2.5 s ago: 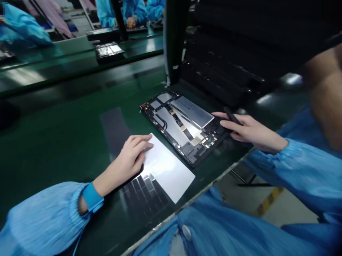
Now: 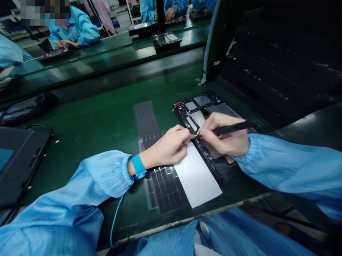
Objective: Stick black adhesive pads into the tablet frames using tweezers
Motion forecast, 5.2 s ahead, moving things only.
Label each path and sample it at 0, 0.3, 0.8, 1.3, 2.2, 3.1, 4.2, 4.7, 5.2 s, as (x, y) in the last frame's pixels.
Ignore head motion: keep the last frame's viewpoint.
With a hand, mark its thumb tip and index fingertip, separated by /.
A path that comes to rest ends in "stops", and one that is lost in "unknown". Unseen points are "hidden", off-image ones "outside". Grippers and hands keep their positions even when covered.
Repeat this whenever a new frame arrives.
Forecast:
open black tablet frame: (215, 135) (215, 135) (215, 135) (215, 135) (215, 135) (215, 135) (227, 142) (159, 67) (106, 77)
black tweezers: (224, 129) (218, 133) (174, 148) (199, 110) (194, 108) (195, 105) hidden hidden (186, 102)
small black adhesive pad: hidden hidden (160, 166) (188, 150) (193, 135) hidden hidden hidden hidden
left hand: (185, 146)/(187, 148) (171, 138)/(173, 135) (160, 165)/(163, 160) (166, 159)/(161, 157) (186, 150)/(186, 150) (187, 156)/(192, 157) (196, 107)/(183, 122) (127, 55)/(120, 70) (112, 83)/(115, 92)
right hand: (201, 131)/(211, 137) (186, 148)/(190, 146) (161, 165)/(165, 162) (182, 125)/(190, 126) (185, 110)/(190, 115) (186, 107)/(191, 111) unknown

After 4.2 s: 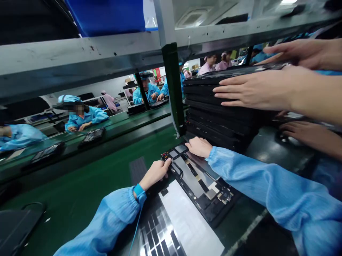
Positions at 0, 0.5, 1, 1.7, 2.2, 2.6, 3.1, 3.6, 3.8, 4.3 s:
open black tablet frame: (197, 181) (145, 141) (112, 150) (103, 154) stops
black tweezers: hidden hidden (169, 154) (161, 155) stops
left hand: (174, 158)/(169, 172) (127, 136)/(122, 144) (115, 151)/(116, 157) (156, 173)/(150, 179) stops

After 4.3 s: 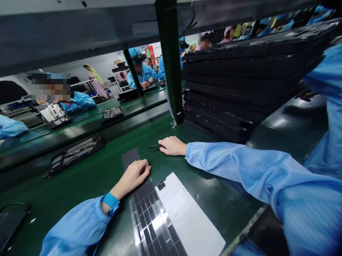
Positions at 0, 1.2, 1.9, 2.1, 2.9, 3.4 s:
right hand: (160, 148)/(161, 147) (160, 148)/(161, 147) (160, 148)/(161, 147) (160, 148)/(161, 148) (156, 113)/(159, 114) (164, 110)/(165, 112)

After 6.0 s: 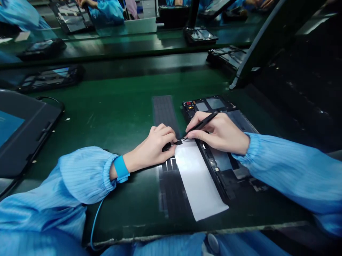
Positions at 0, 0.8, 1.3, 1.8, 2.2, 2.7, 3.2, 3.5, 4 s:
black tweezers: (200, 125) (251, 120) (239, 130) (267, 146) (193, 156) (188, 156) (211, 115) (204, 109) (205, 108)
small black adhesive pad: hidden hidden hidden hidden (170, 182) (170, 181) (211, 148) (203, 139) (204, 141)
left hand: (176, 145)/(177, 145) (182, 146)/(186, 143) (190, 147)/(189, 147) (190, 152)/(199, 154) (170, 162)/(169, 156) (170, 166)/(169, 159) (182, 142)/(173, 148) (183, 146)/(188, 145) (185, 157)/(188, 161)
right hand: (187, 134)/(190, 134) (217, 123)/(227, 130) (214, 129)/(224, 140) (228, 142)/(237, 148) (174, 172)/(179, 169) (172, 169)/(177, 167) (200, 112)/(208, 120) (194, 110)/(196, 115) (195, 108)/(195, 113)

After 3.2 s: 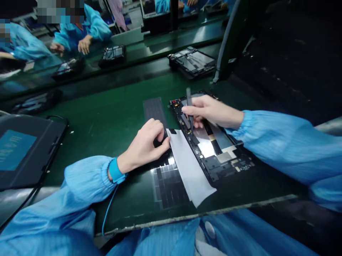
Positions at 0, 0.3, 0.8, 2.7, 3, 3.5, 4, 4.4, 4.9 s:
open black tablet frame: (211, 138) (211, 138) (211, 138) (189, 104) (111, 64) (90, 83) (75, 86) stops
open black tablet frame: (192, 62) (192, 62) (192, 62) (192, 62) (192, 62) (164, 68) (168, 69) (232, 109) (231, 130)
black tweezers: (190, 110) (185, 105) (186, 105) (205, 78) (196, 91) (192, 64) (202, 49) (315, 87) outside
small black adhesive pad: (194, 139) (188, 132) (189, 134) hidden hidden hidden hidden hidden hidden
left hand: (167, 137)/(159, 143) (169, 141)/(171, 139) (174, 151)/(176, 154) (166, 70)/(156, 75) (85, 61)/(88, 64) (125, 83)/(125, 84) (147, 68)/(150, 83) (177, 150)/(181, 136) (181, 146)/(185, 138)
right hand: (180, 109)/(189, 115) (176, 108)/(180, 112) (177, 106)/(179, 111) (205, 81)/(207, 86) (196, 98)/(197, 98) (187, 74)/(189, 79) (188, 52)/(190, 63) (278, 99)/(287, 109) outside/(297, 129)

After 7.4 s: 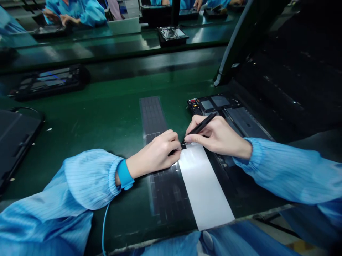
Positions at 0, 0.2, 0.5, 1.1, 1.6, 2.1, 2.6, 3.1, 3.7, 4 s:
black tweezers: (200, 127) (198, 128) (198, 129) (251, 117) (244, 124) (280, 138) (204, 170) (203, 171) (263, 133) (220, 110)
small black adhesive pad: (183, 146) (183, 147) (183, 146) (211, 132) (209, 135) hidden hidden hidden hidden hidden
small black adhesive pad: hidden hidden hidden hidden hidden hidden (180, 195) (180, 193) (209, 177) (215, 140)
left hand: (180, 150)/(180, 154) (180, 150)/(180, 155) (180, 151)/(180, 155) (194, 140)/(200, 135) (189, 144)/(203, 137) (192, 150)/(209, 149) (177, 181)/(172, 170) (179, 180)/(173, 170) (182, 177)/(172, 170) (201, 149)/(201, 145)
right hand: (184, 139)/(190, 137) (185, 139)/(191, 138) (184, 139)/(190, 139) (222, 121)/(233, 129) (217, 127)/(226, 137) (222, 166)/(216, 163) (184, 189)/(187, 182) (182, 189)/(187, 182) (218, 146)/(220, 149) (206, 114)/(213, 121)

